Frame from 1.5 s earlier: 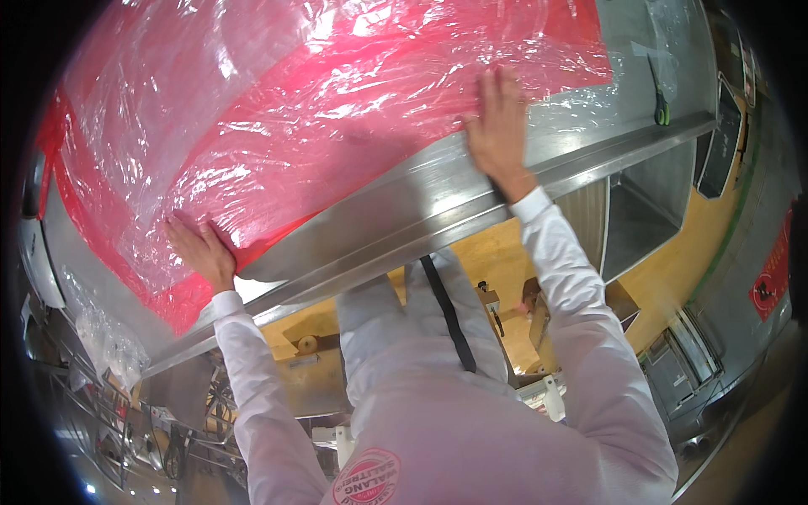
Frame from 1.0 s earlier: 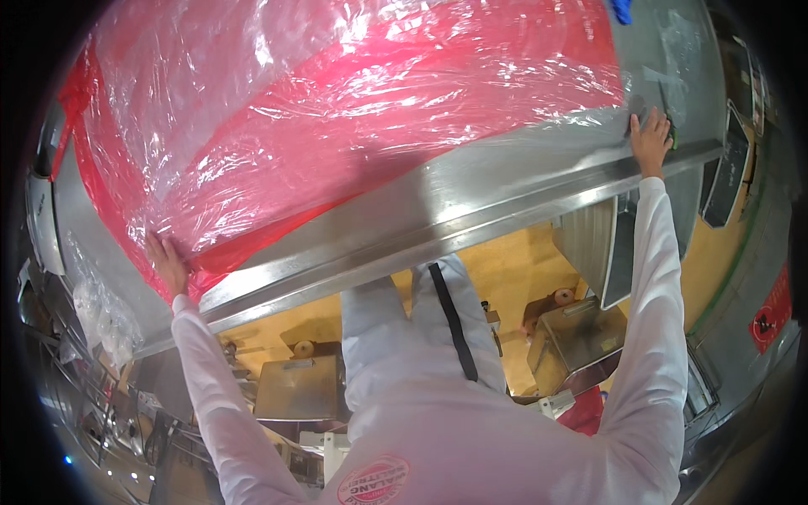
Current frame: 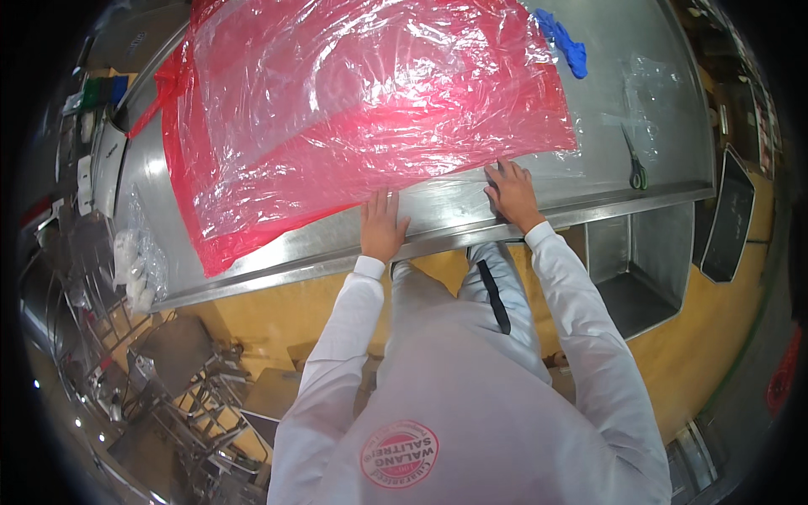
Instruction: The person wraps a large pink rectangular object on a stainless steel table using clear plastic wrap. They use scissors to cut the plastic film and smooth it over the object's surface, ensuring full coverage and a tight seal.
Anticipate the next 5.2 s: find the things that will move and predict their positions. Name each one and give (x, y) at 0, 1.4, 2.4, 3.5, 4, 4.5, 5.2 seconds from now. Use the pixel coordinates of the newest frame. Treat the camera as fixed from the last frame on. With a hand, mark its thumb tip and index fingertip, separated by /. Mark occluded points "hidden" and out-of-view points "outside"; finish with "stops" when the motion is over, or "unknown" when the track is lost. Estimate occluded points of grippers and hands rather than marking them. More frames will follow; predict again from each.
green and black scissors: (634, 162) (634, 162) (643, 198) (436, 351) (291, 369) (198, 278) (189, 241)
large clear plastic sheet: (379, 139) (379, 139) (379, 139) (379, 139) (316, 139) (260, 131) (228, 169)
left hand: (406, 218)/(394, 193) (459, 216)/(456, 183) (479, 235)/(473, 222) (214, 251)/(213, 252) (223, 201)/(219, 198) (215, 180)/(211, 167) (194, 199)/(197, 197)
right hand: (491, 190)/(492, 168) (539, 205)/(546, 181) (642, 203)/(640, 202) (422, 354)/(422, 354) (293, 372)/(292, 363) (191, 300)/(186, 291) (181, 264)/(170, 249)

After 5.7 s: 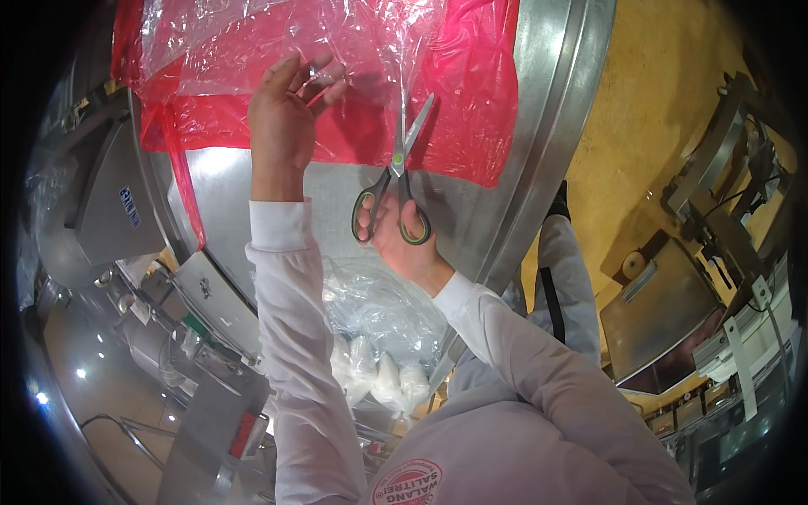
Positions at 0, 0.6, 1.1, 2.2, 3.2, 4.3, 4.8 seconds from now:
green and black scissors: (398, 170) (416, 154) (413, 160) (425, 125) outside hidden hidden
large clear plastic sheet: (328, 44) (330, 44) (333, 43) (340, 36) outside outside outside
left hand: (292, 59)/(304, 59) (365, 99)/(390, 116) (395, 94)/(403, 98) (401, 104)/(406, 110) (381, 109)/(389, 113) (380, 150)/(383, 150) (385, 161)/(387, 161)
right hand: (421, 204)/(371, 209) (444, 193)/(388, 183) (441, 205)/(385, 194) (450, 165)/(397, 164) outside/(450, 7) unknown

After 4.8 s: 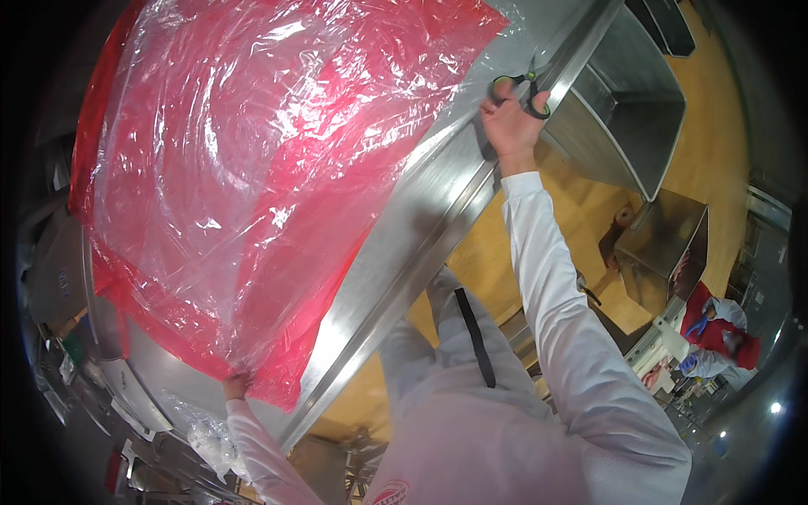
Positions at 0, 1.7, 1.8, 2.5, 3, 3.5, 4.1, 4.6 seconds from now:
green and black scissors: (526, 83) (525, 31) stops
large clear plastic sheet: (322, 164) (316, 160) (316, 160) (316, 160) (340, 185) (314, 169) (320, 227) (414, 336)
clear plastic offcut: hidden (382, 229) (436, 156) outside stops
left hand: (245, 372)/(246, 370) (387, 297)/(374, 275) (562, 297)/(561, 241) (385, 334)/(372, 331) (308, 310)/(320, 323) (265, 317)/(268, 319) (286, 434)/(280, 431) outside
right hand: (554, 96)/(511, 87) (440, 206)/(413, 127) (451, 135)/(422, 64) outside (482, 11)/(491, 11) outside outside unknown

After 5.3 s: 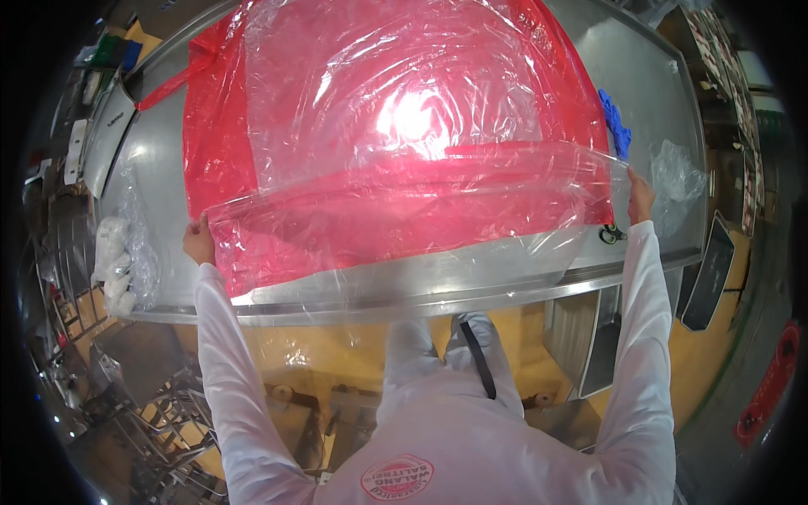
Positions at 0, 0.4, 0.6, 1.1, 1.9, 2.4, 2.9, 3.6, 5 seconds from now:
large clear plastic sheet: (423, 227) (421, 237) (425, 225) (430, 231) (426, 228) (416, 222) (425, 219) (411, 221) (382, 229)
left hand: (204, 213)/(196, 223) (248, 242)/(214, 236) (265, 290)/(241, 290) (237, 302)/(228, 290) (252, 309)/(228, 294) (308, 332)/(288, 309) (310, 311)/(308, 306) (286, 342)/(291, 328) (241, 239)/(232, 251)
right hand: (631, 172)/(629, 177) (613, 194)/(615, 195) (572, 241)/(583, 243) (605, 241)/(604, 246) (593, 233)/(609, 221) (569, 248)/(594, 235) (577, 279)/(576, 282) (580, 280)/(578, 281) (558, 282)/(552, 289)

